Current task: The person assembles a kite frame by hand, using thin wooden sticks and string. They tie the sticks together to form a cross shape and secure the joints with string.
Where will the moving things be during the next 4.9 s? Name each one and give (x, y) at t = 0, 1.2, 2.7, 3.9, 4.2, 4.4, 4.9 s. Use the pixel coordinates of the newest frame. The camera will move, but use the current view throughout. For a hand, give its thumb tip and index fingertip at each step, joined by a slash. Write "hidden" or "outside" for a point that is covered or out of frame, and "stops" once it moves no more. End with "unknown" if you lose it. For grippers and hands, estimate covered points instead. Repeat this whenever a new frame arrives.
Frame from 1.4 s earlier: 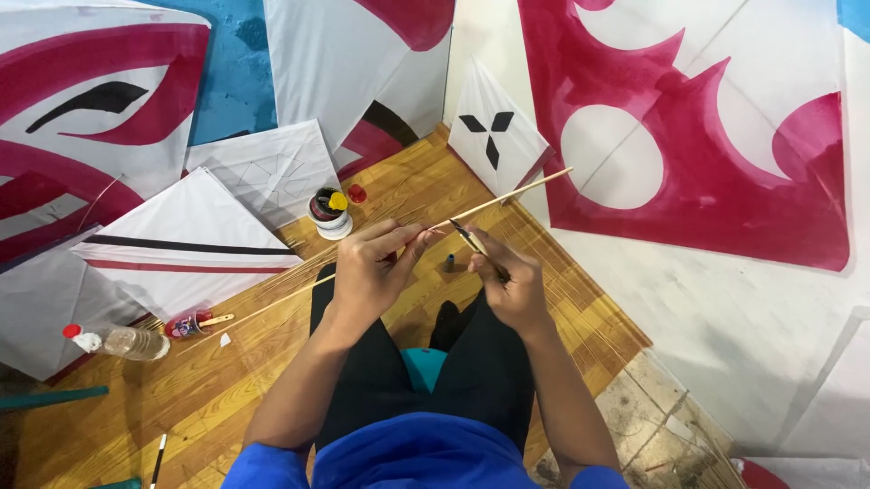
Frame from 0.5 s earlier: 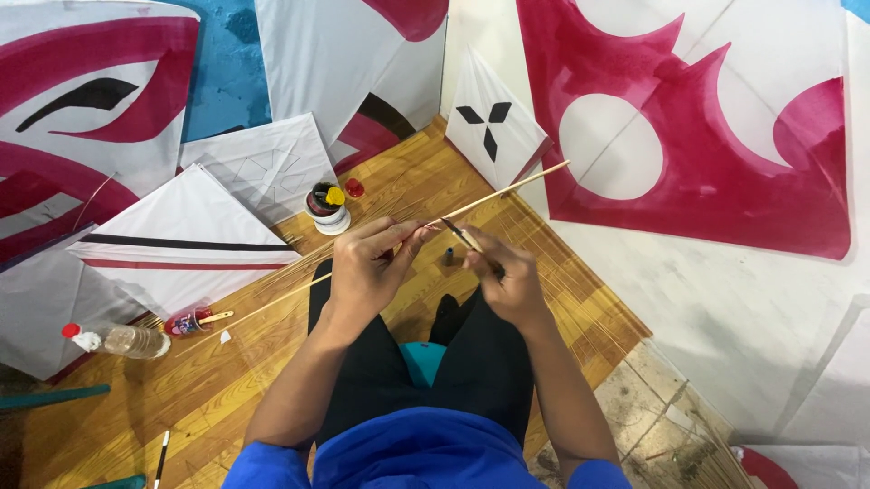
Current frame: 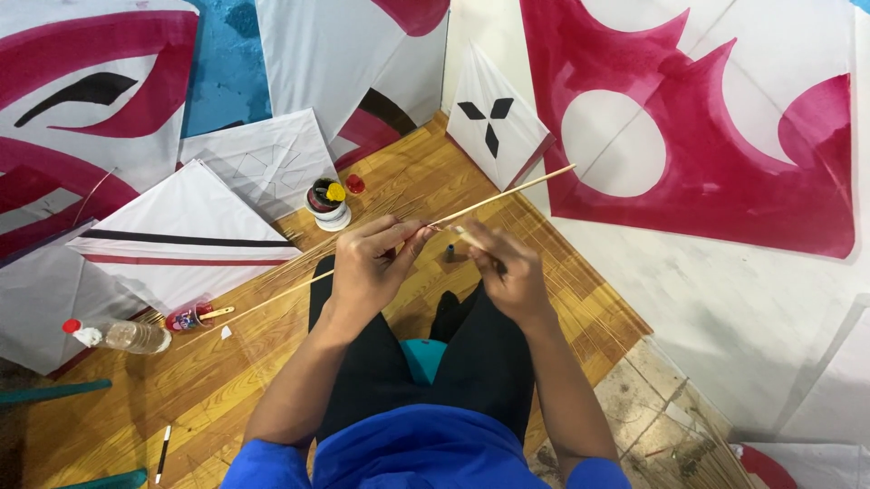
shorter bamboo stick: (391, 244) (390, 236) (427, 134) (402, 227) (392, 224) (389, 222) (383, 221)
cream utility knife: (472, 239) (463, 238) (414, 306) (520, 253) (494, 275) (490, 281) (489, 289)
left hand: (427, 231)/(435, 229) (420, 219)/(426, 221) (423, 185)/(432, 180) (464, 247)/(472, 252) (459, 252)/(469, 252) stops
right hand: (475, 249)/(465, 224) (463, 249)/(454, 226) (392, 310)/(395, 284) (499, 260)/(489, 235) (502, 288)/(493, 255) (498, 297)/(490, 267) (497, 302)/(488, 279)

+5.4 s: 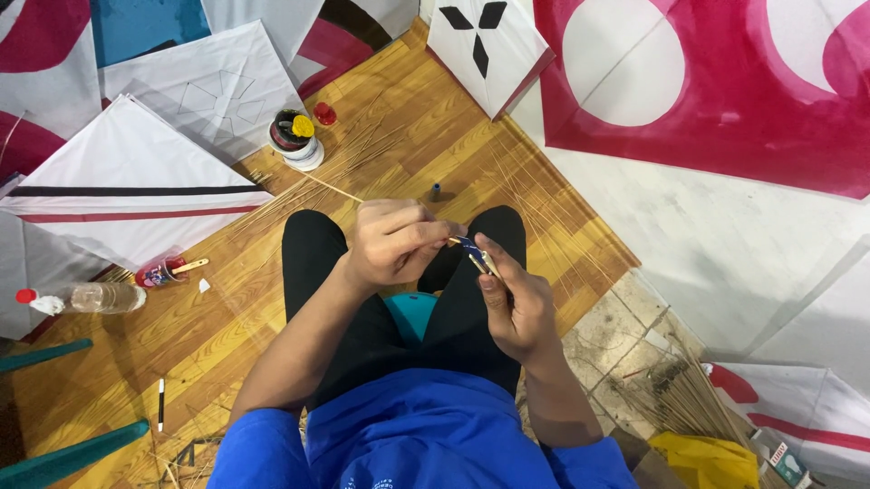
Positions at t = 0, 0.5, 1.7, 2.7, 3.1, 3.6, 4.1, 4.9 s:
shorter bamboo stick: (353, 198) (351, 199) (348, 201) (344, 202) (341, 200) (341, 200) (376, 192) (413, 69)
cream utility knife: (484, 262) (483, 262) (484, 260) (483, 258) (483, 261) (487, 267) (526, 230) (453, 190)
left hand: (443, 236)/(459, 235) (442, 235)/(458, 230) (441, 233)/(458, 230) (440, 232)/(457, 226) (442, 234)/(458, 229) (442, 237)/(458, 234) (467, 270)/(451, 263) (434, 206)/(432, 178)
right hand: (494, 279)/(484, 251) (492, 278)/(481, 252) (491, 273)/(481, 247) (492, 276)/(478, 248) (486, 275)/(464, 246) (487, 277)/(471, 247) (505, 241)/(487, 216) (425, 199)/(424, 200)

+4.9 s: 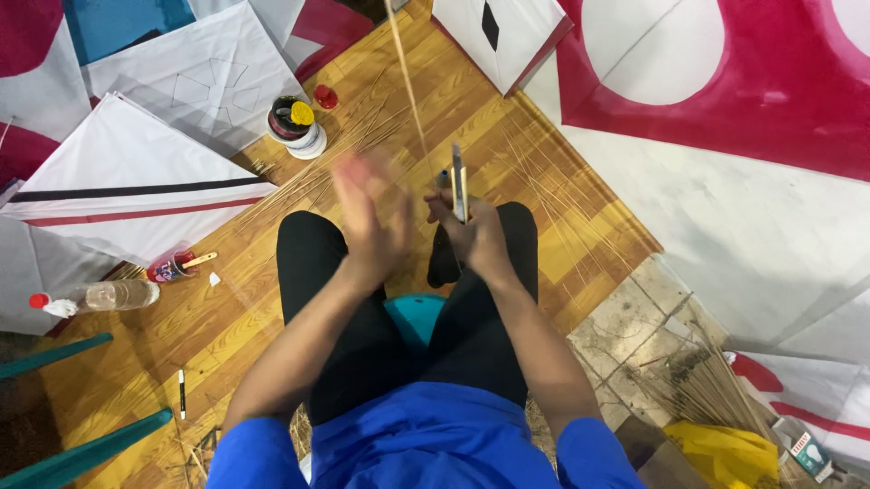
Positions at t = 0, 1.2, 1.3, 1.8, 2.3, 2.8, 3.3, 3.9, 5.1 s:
shorter bamboo stick: (405, 71) (362, 114) (362, 112) (369, 129) (357, 132) (349, 150) (347, 150) (374, 129) (402, 158)
cream utility knife: (459, 187) (415, 138) (414, 144) (425, 201) (404, 201) stops
long flexible bamboo stick: hidden hidden hidden hidden hidden hidden (544, 213) (542, 124) (371, 45)
left hand: (434, 225)/(431, 194) (368, 127)/(378, 108) (371, 132)/(380, 112) (374, 142)/(387, 129) (369, 152)/(379, 149) (366, 168)/(369, 161) (363, 170)/(368, 163) (374, 138)/(383, 126) (395, 156)/(423, 143)
right hand: (429, 202)/(428, 201) (415, 139)/(400, 142) (412, 143)/(401, 151) (422, 201)/(440, 191) (409, 211)/(412, 209) (503, 207)/(518, 202) (532, 214)/(530, 210) (535, 119)/(531, 119) (653, 125)/(650, 106)

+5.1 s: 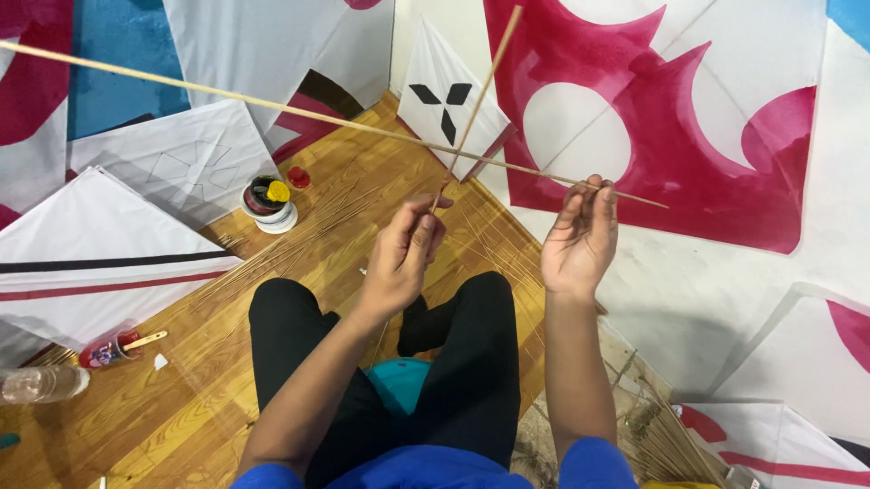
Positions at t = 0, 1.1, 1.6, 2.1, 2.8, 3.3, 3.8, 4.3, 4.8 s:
shorter bamboo stick: (430, 217) (430, 225) (434, 228) (426, 233) (431, 240) (437, 247) (434, 245) (443, 243) (437, 235)
long flexible bamboo stick: (387, 133) (385, 183) (397, 203) (400, 214) (408, 219) (412, 226) (408, 227) (420, 221) (412, 204)
left hand: (424, 216)/(446, 205) (434, 224)/(451, 210) (439, 212)/(455, 206) (429, 212)/(450, 216) (438, 221)/(457, 232) (448, 223)/(461, 250) (443, 223)/(462, 242) (448, 232)/(459, 224) (445, 220)/(453, 208)
right hand: (610, 195)/(606, 182) (619, 220)/(618, 212) (613, 227)/(613, 217) (573, 245)/(571, 213) (486, 234)/(467, 226) (491, 237)/(469, 238) (487, 238)/(468, 239) (492, 233)/(483, 231) (501, 238)/(500, 213)

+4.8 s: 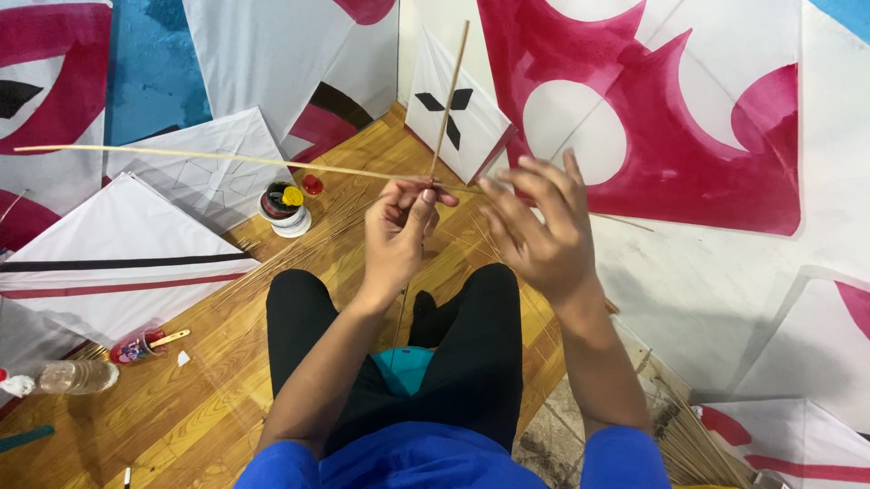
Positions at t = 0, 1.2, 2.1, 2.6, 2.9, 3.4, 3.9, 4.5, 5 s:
long flexible bamboo stick: (401, 178) (399, 160) (412, 169) (411, 170) (410, 169) (414, 168) (410, 172) (414, 174) (408, 169)
left hand: (431, 192)/(439, 182) (431, 170)/(427, 161) (439, 178)/(436, 167) (439, 177)/(434, 167) (439, 178)/(434, 169) (441, 179)/(436, 171) (444, 182)/(439, 172) (444, 185)/(440, 175) (438, 178)/(435, 170)
right hand: (483, 207)/(479, 181) (467, 181)/(456, 152) (471, 173)/(461, 165) (469, 174)/(459, 165) (467, 178)/(461, 162) (465, 184)/(463, 161) (473, 177)/(463, 170) (477, 177)/(467, 171) (472, 181)/(462, 164)

